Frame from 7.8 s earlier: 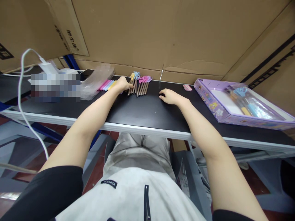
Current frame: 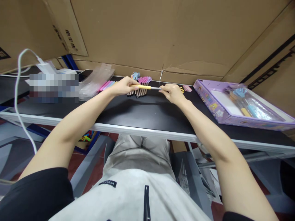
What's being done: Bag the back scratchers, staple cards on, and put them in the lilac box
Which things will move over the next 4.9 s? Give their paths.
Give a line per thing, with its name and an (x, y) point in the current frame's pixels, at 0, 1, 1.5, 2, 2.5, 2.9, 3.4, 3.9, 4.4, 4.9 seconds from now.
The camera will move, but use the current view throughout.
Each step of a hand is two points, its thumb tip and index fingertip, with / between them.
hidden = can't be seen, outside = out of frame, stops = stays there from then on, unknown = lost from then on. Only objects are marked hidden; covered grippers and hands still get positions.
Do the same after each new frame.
yellow handle grip: (142, 87) (154, 88) (156, 92) (158, 95) stops
left hand: (140, 88)/(141, 89) (152, 90)/(151, 92) (157, 97)/(157, 92) (155, 88)/(151, 85) unknown
right hand: (159, 90)/(158, 92) (162, 87)/(158, 85) (165, 92)/(166, 90) (167, 94)/(165, 91) stops

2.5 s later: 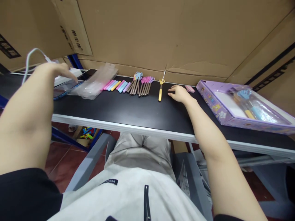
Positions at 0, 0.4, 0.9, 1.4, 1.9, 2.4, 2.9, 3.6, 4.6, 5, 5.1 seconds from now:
yellow-claw metal back scratcher: (161, 88) (161, 88) (161, 88) (161, 88) (161, 88) (161, 88) (161, 88) (160, 89) (167, 88) (170, 86) (167, 86)
right hand: (168, 94)/(167, 91) (167, 94)/(166, 91) (168, 94)/(165, 91) (167, 94)/(165, 91) (168, 94)/(165, 91) (168, 94)/(165, 91) (167, 96)/(164, 93) (166, 96)/(164, 93) (176, 82)/(175, 82) (183, 71)/(179, 80) (179, 71)/(176, 79)

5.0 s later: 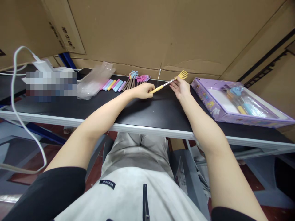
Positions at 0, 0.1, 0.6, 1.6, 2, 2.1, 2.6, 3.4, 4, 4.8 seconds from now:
yellow-claw metal back scratcher: (166, 84) (162, 84) (167, 72) (159, 70) (154, 70) (154, 70) (156, 70) (157, 71) (163, 80) (159, 88)
yellow handle grip: (156, 90) (152, 90) (131, 75) (128, 71) (113, 69) (126, 70) (140, 72) (142, 71) (150, 90) (158, 95)
left hand: (151, 95)/(153, 94) (153, 91)/(152, 92) (140, 78)/(137, 79) (132, 72)/(129, 73) (121, 70)/(118, 71) (131, 71)/(128, 73) (144, 72)/(140, 74) (145, 72)/(141, 72) (158, 85)/(158, 85) (159, 91)/(158, 87)
right hand: (178, 69)/(174, 78) (174, 69)/(171, 77) (198, 65)/(193, 72) (192, 59)/(182, 71) (196, 64)/(187, 72) (185, 64)/(177, 72) (174, 62)/(166, 70) (176, 67)/(171, 74) (168, 69)/(166, 74) (167, 82)/(166, 82)

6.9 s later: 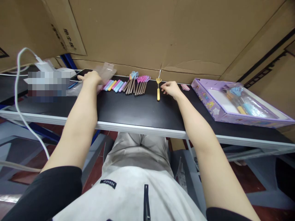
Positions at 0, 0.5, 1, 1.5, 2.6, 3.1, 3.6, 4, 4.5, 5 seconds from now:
yellow-claw metal back scratcher: (158, 88) (158, 88) (158, 88) (158, 88) (158, 88) (158, 88) (158, 88) (158, 88) (161, 89) (164, 85)
yellow handle grip: (158, 95) (158, 95) (158, 95) (158, 95) (158, 95) (158, 95) (158, 94) (158, 94) (167, 95) (171, 88)
clear plastic sleeve bag: (97, 80) (101, 67) (118, 50) (125, 67) (132, 75) (126, 76) (120, 81) (117, 80) (114, 80) (114, 80)
left hand: (113, 85)/(101, 74) (110, 71)/(100, 65) (123, 60)/(117, 61) (136, 66)/(127, 67) (114, 62)/(115, 67) (140, 89)/(145, 71) (140, 84)/(144, 83) (132, 83)/(135, 81) (129, 82)/(131, 81) (129, 83)/(130, 82)
right hand: (163, 87)/(161, 88) (162, 87)/(161, 88) (148, 84)/(149, 85) (141, 90)/(141, 84) (155, 84)/(155, 83) (151, 84)/(151, 84) (148, 85)/(147, 86) (159, 84)/(158, 82) (164, 94)/(165, 90) (169, 89)/(169, 88)

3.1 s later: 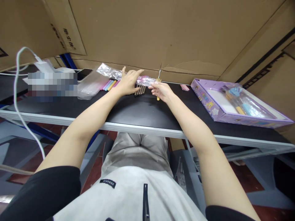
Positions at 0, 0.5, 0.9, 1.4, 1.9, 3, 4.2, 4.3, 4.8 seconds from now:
yellow-claw metal back scratcher: (158, 88) (158, 88) (158, 88) (160, 89) (163, 85) hidden (133, 84) (131, 84) (128, 84)
yellow handle grip: (158, 97) (158, 95) (158, 94) (167, 95) (171, 88) hidden (147, 85) stops
clear plastic sleeve bag: (126, 76) (120, 81) (117, 80) (114, 80) (113, 80) (117, 80) (118, 81) (119, 82) (121, 83)
left hand: (140, 89)/(145, 71) (140, 84)/(144, 83) (132, 83)/(135, 81) (129, 82)/(131, 81) (129, 83)/(130, 82) (132, 84)/(133, 83) (133, 85)/(136, 85) (135, 85)/(137, 84) (137, 87)/(139, 85)
right hand: (151, 84)/(151, 84) (147, 85)/(147, 86) (159, 84)/(157, 82) (163, 94)/(164, 90) (169, 89)/(169, 88) unknown

